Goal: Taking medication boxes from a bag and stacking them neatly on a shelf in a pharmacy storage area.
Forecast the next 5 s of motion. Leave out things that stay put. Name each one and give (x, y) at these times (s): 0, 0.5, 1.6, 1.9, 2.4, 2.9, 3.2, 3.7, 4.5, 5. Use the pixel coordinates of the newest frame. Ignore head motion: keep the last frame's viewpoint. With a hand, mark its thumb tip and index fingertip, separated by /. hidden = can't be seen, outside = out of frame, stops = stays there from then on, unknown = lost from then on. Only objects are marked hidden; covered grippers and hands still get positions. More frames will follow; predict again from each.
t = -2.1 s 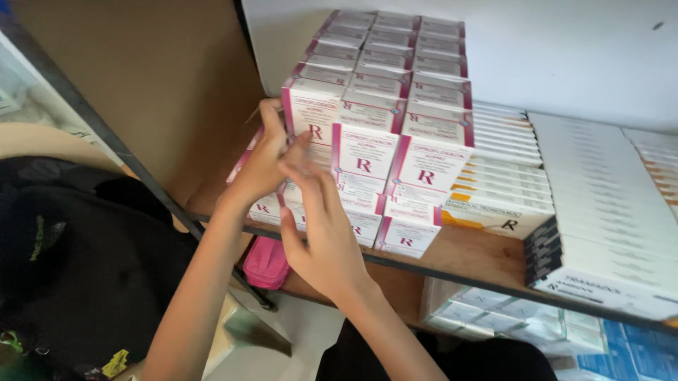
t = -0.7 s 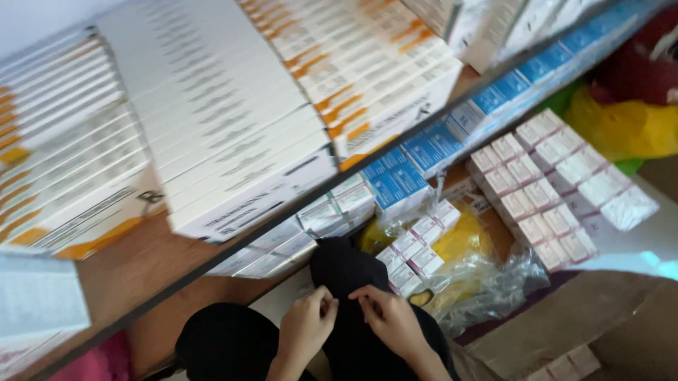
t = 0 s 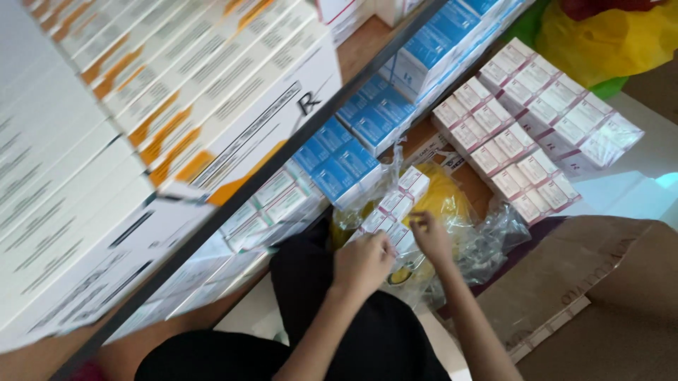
white and pink ciprofloxacin box: (414, 183) (412, 178) (444, 224) (444, 229) (445, 230) (437, 225) (430, 230) (388, 239) (257, 294) outside
left hand: (393, 248)/(385, 248) (416, 245)/(408, 235) (437, 244)/(424, 214) (438, 243)/(423, 222) (435, 239)/(424, 222) (421, 241)/(410, 210) (405, 257)/(395, 217) (328, 311)/(322, 243) outside/(142, 355) outside
right hand: (411, 222)/(412, 213) (420, 188)/(407, 157) (454, 220)/(447, 197) (464, 202)/(461, 191) (468, 220)/(449, 220) (463, 216)/(446, 216) (460, 221)/(440, 217) (424, 226)/(406, 216) (296, 263)/(285, 239) outside/(130, 328)

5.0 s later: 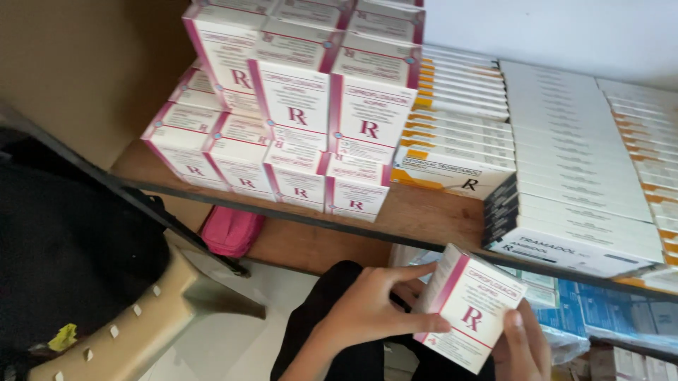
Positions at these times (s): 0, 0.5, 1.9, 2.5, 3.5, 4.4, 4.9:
white and pink ciprofloxacin box: (470, 308) (320, 229) (207, 106) (230, 105) (220, 97) (207, 97) (195, 94)
left hand: (443, 333)/(438, 265) (281, 274)/(270, 202) (187, 139)/(160, 90) (215, 144)/(190, 94) (230, 147)/(197, 80) (183, 140)/(139, 100) (192, 142)/(160, 108)
right hand: (517, 312)/(503, 286) (340, 239)/(356, 186) (186, 169)/(224, 97) (203, 172)/(239, 102) (207, 177)/(239, 98) (251, 189)/(249, 141) (238, 193)/(231, 150)

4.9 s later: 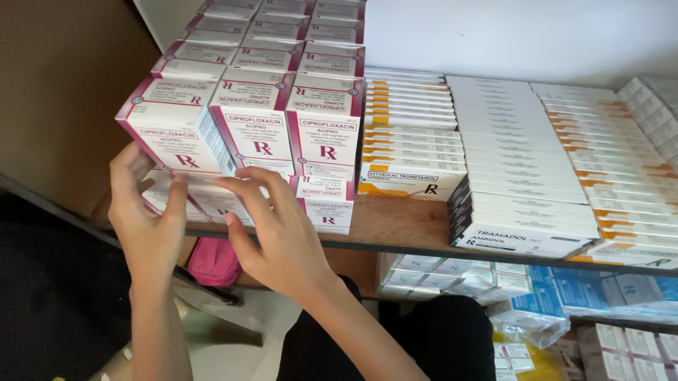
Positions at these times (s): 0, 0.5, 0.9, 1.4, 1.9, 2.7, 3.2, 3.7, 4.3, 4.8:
white and pink ciprofloxacin box: (177, 129) (170, 131) (173, 128) (186, 143) stops
white and pink ciprofloxacin box: hidden hidden hidden hidden (521, 367) (521, 367) (521, 367) (521, 367) outside outside
left hand: (181, 176)/(148, 148) (185, 171)/(148, 144) (188, 170)/(145, 139) (203, 185)/(128, 159) (322, 270)/(314, 265) outside outside outside/(542, 373) outside/(542, 368) outside
right hand: (232, 219)/(222, 180) (204, 220)/(202, 164) (196, 217)/(203, 147) (232, 217)/(234, 161) (346, 285)/(342, 272) outside outside outside outside outside

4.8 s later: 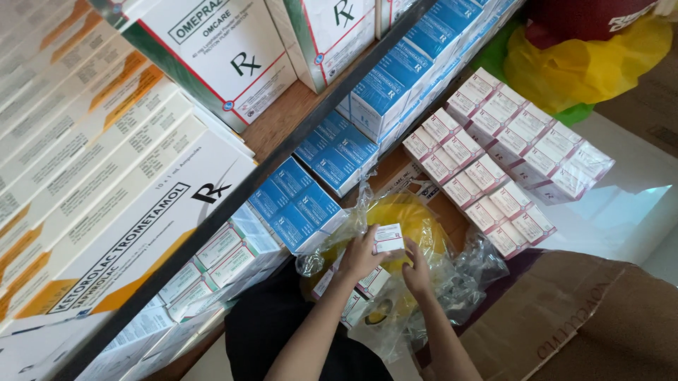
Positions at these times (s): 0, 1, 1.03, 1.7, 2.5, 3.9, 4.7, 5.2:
white and pink ciprofloxacin box: (389, 241) (408, 253) (409, 253) (418, 253) (416, 255) outside outside outside
left hand: (388, 255)/(376, 223) (397, 263)/(385, 224) (398, 262)/(386, 224) (405, 263)/(398, 222) (386, 288)/(368, 219) unknown
right hand: (407, 264)/(406, 238) (420, 264)/(420, 242) (422, 264)/(421, 243) (432, 264)/(430, 247) (436, 282)/(449, 242) outside outside outside

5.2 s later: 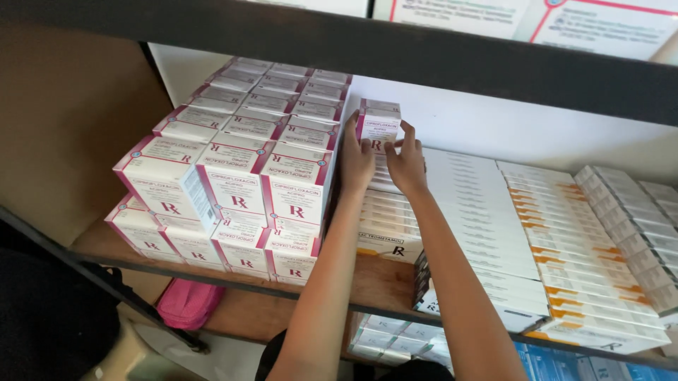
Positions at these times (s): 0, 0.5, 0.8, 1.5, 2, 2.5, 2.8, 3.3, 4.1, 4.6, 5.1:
white and pink ciprofloxacin box: (378, 129) (376, 118) (374, 114) (374, 126) stops
left hand: (366, 141)/(356, 110) (369, 131)/(352, 109) (365, 136)/(348, 108) (393, 134)/(375, 108) outside outside outside outside outside outside outside
right hand: (388, 145)/(401, 121) (382, 148)/(397, 123) (378, 147)/(394, 121) (396, 146)/(409, 124) outside/(499, 373) outside outside outside outside outside outside

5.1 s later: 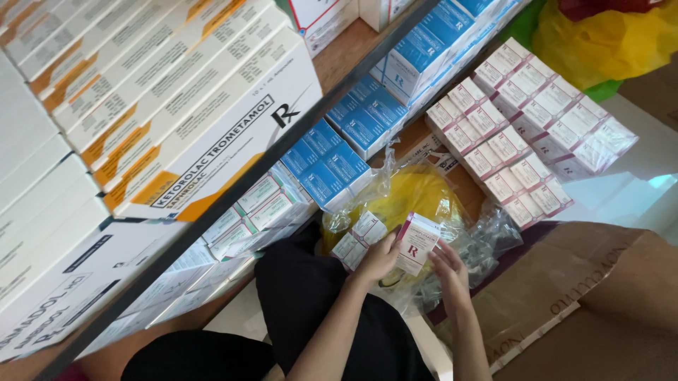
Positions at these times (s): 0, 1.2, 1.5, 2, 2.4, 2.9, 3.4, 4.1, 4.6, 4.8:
white and pink ciprofloxacin box: (416, 243) (430, 227) (425, 225) (366, 215) (271, 199) (2, 189) outside outside outside outside
left hand: (401, 243)/(400, 225) (382, 254)/(381, 211) (358, 271)/(354, 216) (208, 327)/(168, 247) outside unknown
right hand: (433, 254)/(438, 240) (448, 252)/(454, 227) (444, 259)/(449, 228) (360, 272)/(370, 221) (204, 292)/(219, 210) outside unknown

